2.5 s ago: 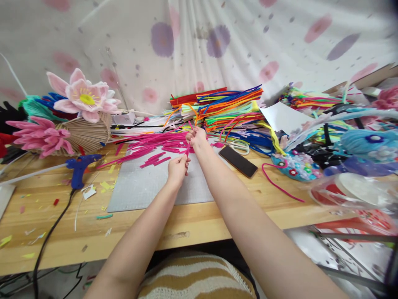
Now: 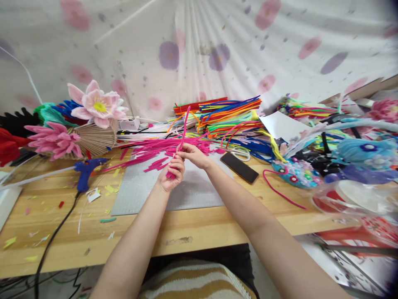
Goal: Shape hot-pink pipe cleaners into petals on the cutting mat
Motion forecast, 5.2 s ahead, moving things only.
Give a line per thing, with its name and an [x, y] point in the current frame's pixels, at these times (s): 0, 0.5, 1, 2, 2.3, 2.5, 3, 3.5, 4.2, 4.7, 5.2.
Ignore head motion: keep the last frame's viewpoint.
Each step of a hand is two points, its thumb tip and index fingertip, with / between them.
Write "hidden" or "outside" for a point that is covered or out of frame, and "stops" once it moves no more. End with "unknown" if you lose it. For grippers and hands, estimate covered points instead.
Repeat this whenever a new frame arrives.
hot-pink pipe cleaner petal: [178, 153] [178, 157] [172, 158] [174, 153] [172, 154] [172, 156] [174, 157] [177, 156] [177, 159] stops
right hand: [177, 154]/[178, 154] [178, 155]/[182, 156] [176, 153]/[174, 146] [178, 154]/[179, 156] [175, 152]/[175, 153] [177, 153]/[177, 155] [174, 159]/[174, 160] [180, 157]/[180, 158] [178, 156]/[176, 155] [174, 159]/[174, 160] [177, 157]/[180, 162]

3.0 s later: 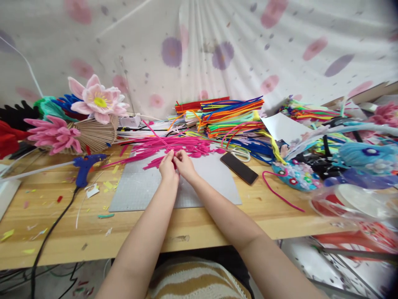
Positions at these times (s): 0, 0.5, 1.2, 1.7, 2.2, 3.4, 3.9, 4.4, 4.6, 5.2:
hot-pink pipe cleaner petal: [173, 155] [177, 154] [177, 157] [176, 160] [176, 159] [177, 160] [177, 162] [179, 162] stops
left hand: [173, 152]/[172, 151] [170, 146]/[172, 142] [179, 160]/[180, 162] [179, 163]/[174, 167] [177, 155]/[172, 152] [173, 153]/[173, 159] [174, 152]/[172, 159] [178, 155]/[175, 160] [179, 157]/[175, 161] [182, 158]/[180, 160]
right hand: [174, 157]/[174, 158] [179, 155]/[180, 157] [178, 155]/[176, 153] [174, 157]/[173, 158] [176, 155]/[180, 160] [170, 161]/[172, 166] [171, 161]/[173, 167] [173, 161]/[174, 167] [174, 163]/[174, 167] [174, 166]/[172, 170]

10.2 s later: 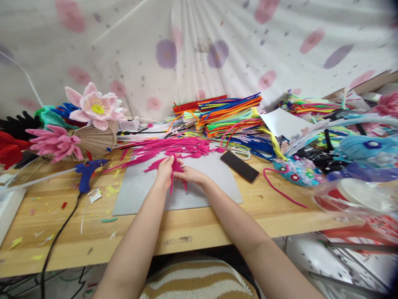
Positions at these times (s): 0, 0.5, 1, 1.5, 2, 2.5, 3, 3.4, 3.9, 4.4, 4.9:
left hand: [175, 154]/[178, 155] [180, 160]/[180, 158] [180, 162]/[180, 169] [180, 166]/[179, 172] [179, 164]/[179, 167] [177, 163]/[176, 168] [179, 169]/[179, 171] [178, 166]/[178, 173] [179, 165]/[179, 166] [182, 172]/[178, 177] [183, 167]/[185, 172]
right hand: [172, 175]/[175, 178] [176, 154]/[179, 158] [174, 161]/[178, 165] [172, 163]/[175, 166] [172, 158]/[178, 162] [172, 162]/[175, 166] [174, 164]/[172, 166] [173, 161]/[175, 164] [173, 160]/[172, 161] [180, 154]/[176, 157] [181, 154]/[180, 158]

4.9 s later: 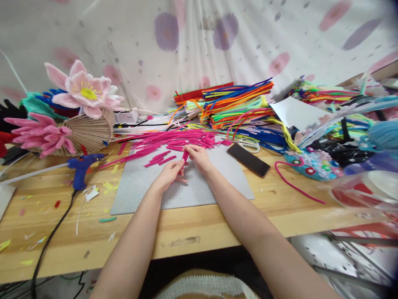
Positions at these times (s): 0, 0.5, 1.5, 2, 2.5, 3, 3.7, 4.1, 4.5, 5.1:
hot-pink pipe cleaner petal: [185, 159] [183, 162] [178, 164] [174, 167] [174, 166] [175, 165] [180, 165] [178, 165] [178, 164] [176, 161]
left hand: [187, 161]/[189, 167] [186, 166]/[188, 172] [185, 158]/[185, 161] [181, 161]/[179, 164] [182, 159]/[177, 163] [183, 158]/[177, 161] [182, 158]/[182, 158] [180, 159]/[177, 156] [178, 159]/[178, 156] [177, 159]/[174, 157]
right hand: [184, 146]/[183, 151] [187, 151]/[184, 151] [182, 150]/[182, 153] [177, 157]/[182, 162] [178, 157]/[182, 160] [179, 153]/[183, 159] [179, 153]/[183, 154] [177, 160]/[178, 156] [177, 160]/[180, 156] [177, 161]/[181, 155]

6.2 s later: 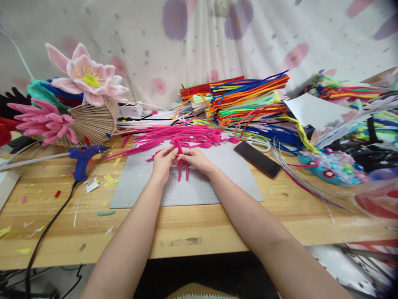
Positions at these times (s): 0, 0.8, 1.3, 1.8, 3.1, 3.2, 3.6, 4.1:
hot-pink pipe cleaner petal: [178, 154] [177, 152] [186, 153] [186, 149] stops
left hand: [180, 149]/[178, 148] [179, 148]/[181, 151] [189, 155]/[189, 159] [191, 157]/[190, 162] [184, 162]/[184, 160] [183, 160]/[184, 159] [184, 155]/[179, 150] [190, 154]/[190, 157]
right hand: [176, 157]/[177, 161] [181, 147]/[180, 149] [187, 143]/[191, 151] [182, 151]/[184, 154] [183, 152]/[193, 155] [184, 152]/[193, 155] [184, 150]/[189, 153] [185, 149]/[189, 154]

